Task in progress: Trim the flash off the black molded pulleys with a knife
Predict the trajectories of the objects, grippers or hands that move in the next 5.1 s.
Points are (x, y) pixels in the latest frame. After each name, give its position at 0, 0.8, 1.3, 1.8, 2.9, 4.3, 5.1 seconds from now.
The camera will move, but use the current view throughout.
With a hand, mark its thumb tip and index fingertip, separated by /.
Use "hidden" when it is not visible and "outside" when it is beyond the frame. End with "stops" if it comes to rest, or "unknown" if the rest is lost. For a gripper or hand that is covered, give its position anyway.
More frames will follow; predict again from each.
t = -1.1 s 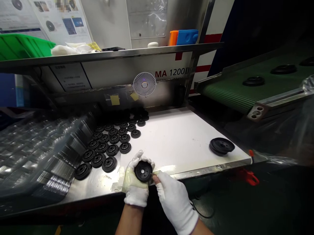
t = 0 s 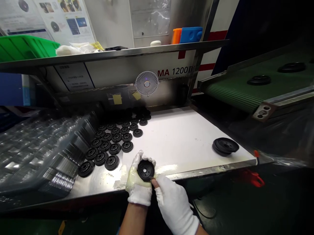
white utility knife: (154, 179) (162, 183) (156, 186) (180, 175) (166, 173) (154, 177) (153, 177)
black molded pulley: (146, 170) (143, 172) (145, 173) (147, 165) (145, 135) stops
black molded pulley: (227, 144) (227, 144) (227, 144) (227, 144) (158, 165) (143, 172) (145, 171)
left hand: (142, 155)/(141, 153) (139, 157)/(139, 155) (141, 158)/(140, 156) (140, 155)/(142, 147) (154, 151)/(159, 149) (140, 157)/(140, 155) (141, 158)/(140, 154)
right hand: (157, 180)/(157, 189) (157, 184)/(165, 189) (151, 187)/(159, 193) (183, 181)/(175, 176) (167, 174)/(161, 168) (156, 177)/(157, 184) (156, 178)/(157, 185)

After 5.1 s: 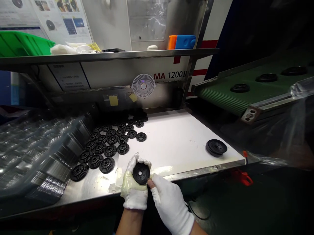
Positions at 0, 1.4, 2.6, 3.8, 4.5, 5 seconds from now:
white utility knife: (149, 179) (147, 184) (151, 181) (163, 194) (171, 177) (159, 192)
black molded pulley: (141, 173) (141, 172) (142, 174) (138, 175) (144, 191) (147, 209)
left hand: (137, 160)/(136, 156) (137, 159)/(136, 156) (138, 161)/(139, 154) (135, 161)/(136, 158) (146, 184)/(142, 159) (152, 205)/(151, 166)
right hand: (152, 180)/(152, 187) (151, 184)/(152, 192) (153, 183)/(154, 193) (153, 194)/(160, 200) (171, 180)/(172, 184) (162, 195)/(165, 194)

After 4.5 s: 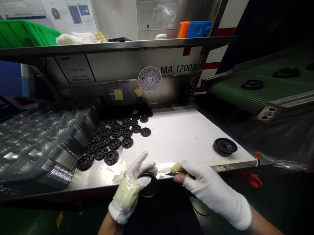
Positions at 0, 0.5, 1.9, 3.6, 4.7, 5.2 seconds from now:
white utility knife: (176, 173) (163, 187) (166, 185) (245, 75) (167, 160) (162, 150)
black molded pulley: (148, 185) (151, 203) (148, 177) (153, 120) stops
black molded pulley: (252, 84) (252, 84) (252, 84) (251, 81) (125, 191) (134, 133)
left hand: (150, 178)/(146, 153) (156, 199)/(155, 161) (138, 167)/(143, 156) (156, 127)/(160, 122) (132, 161)/(134, 155) (140, 125)/(141, 127)
right hand: (175, 176)/(177, 180) (166, 190)/(169, 190) (159, 190)/(154, 182) (242, 77)/(245, 79) (165, 165)/(166, 169) (164, 148)/(165, 158)

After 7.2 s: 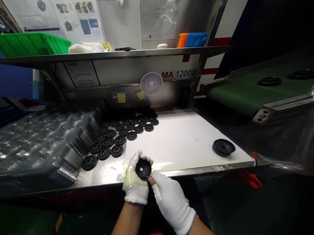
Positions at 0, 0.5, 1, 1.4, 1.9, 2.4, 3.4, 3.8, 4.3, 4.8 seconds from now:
black molded pulley: (143, 168) (142, 170) (142, 170) (142, 171) (143, 173) stops
left hand: (140, 155)/(140, 153) (139, 155)/(138, 153) (139, 156)/(139, 153) (139, 158)/(140, 153) (140, 160)/(141, 154) (137, 158)/(137, 157) (138, 159)/(139, 153) (138, 160)/(137, 157) (138, 162)/(142, 156) (135, 160)/(136, 155)
right hand: (152, 177)/(152, 185) (152, 177)/(154, 186) (153, 177)/(154, 186) (155, 177)/(155, 185) (157, 178)/(157, 185) (154, 182)/(154, 191) (153, 182)/(153, 191) (153, 183)/(153, 192) (153, 182)/(153, 191) (151, 185)/(152, 194)

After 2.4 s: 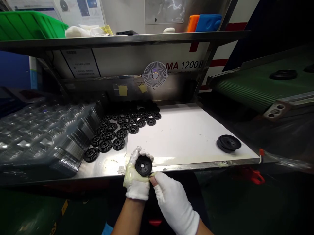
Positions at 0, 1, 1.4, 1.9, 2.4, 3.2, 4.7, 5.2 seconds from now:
white utility knife: (152, 176) (151, 175) (152, 174) (152, 176) (151, 176) (162, 175) (155, 186) (169, 168)
left hand: (139, 151)/(139, 150) (141, 153)/(141, 147) (141, 154)/(139, 151) (140, 156)/(144, 150) (138, 154)/(139, 149) (137, 155)/(136, 152) (137, 154)/(137, 148) (138, 158)/(140, 152)
right hand: (156, 176)/(156, 185) (155, 176)/(155, 184) (155, 177)/(155, 185) (155, 176)/(155, 184) (153, 178)/(154, 187) (163, 180)/(165, 182) (153, 186)/(157, 194) (169, 176)/(163, 161)

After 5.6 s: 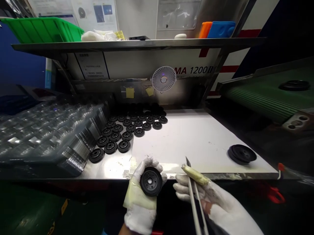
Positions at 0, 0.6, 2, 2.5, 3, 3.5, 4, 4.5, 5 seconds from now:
white utility knife: (195, 199) (210, 209) (198, 195) (193, 190) (201, 189) (205, 196) (207, 196) (205, 182) (208, 186)
black molded pulley: (151, 181) (158, 186) (156, 188) (155, 187) (163, 187) (161, 185) (161, 184) (164, 192) (166, 197)
left hand: (148, 161)/(150, 160) (150, 168)/(156, 160) (152, 171)/(155, 167) (148, 169)/(150, 160) (165, 185)/(161, 177) (164, 182)/(161, 176) (163, 183)/(160, 177) (169, 194)/(168, 185) (173, 200)/(173, 191)
right hand: (195, 192)/(182, 173) (178, 192)/(172, 186) (169, 185)/(167, 185) (170, 182)/(167, 191) (184, 183)/(187, 190) (181, 186)/(185, 194) (183, 186)/(185, 192) (186, 182)/(193, 205) (189, 194)/(194, 205)

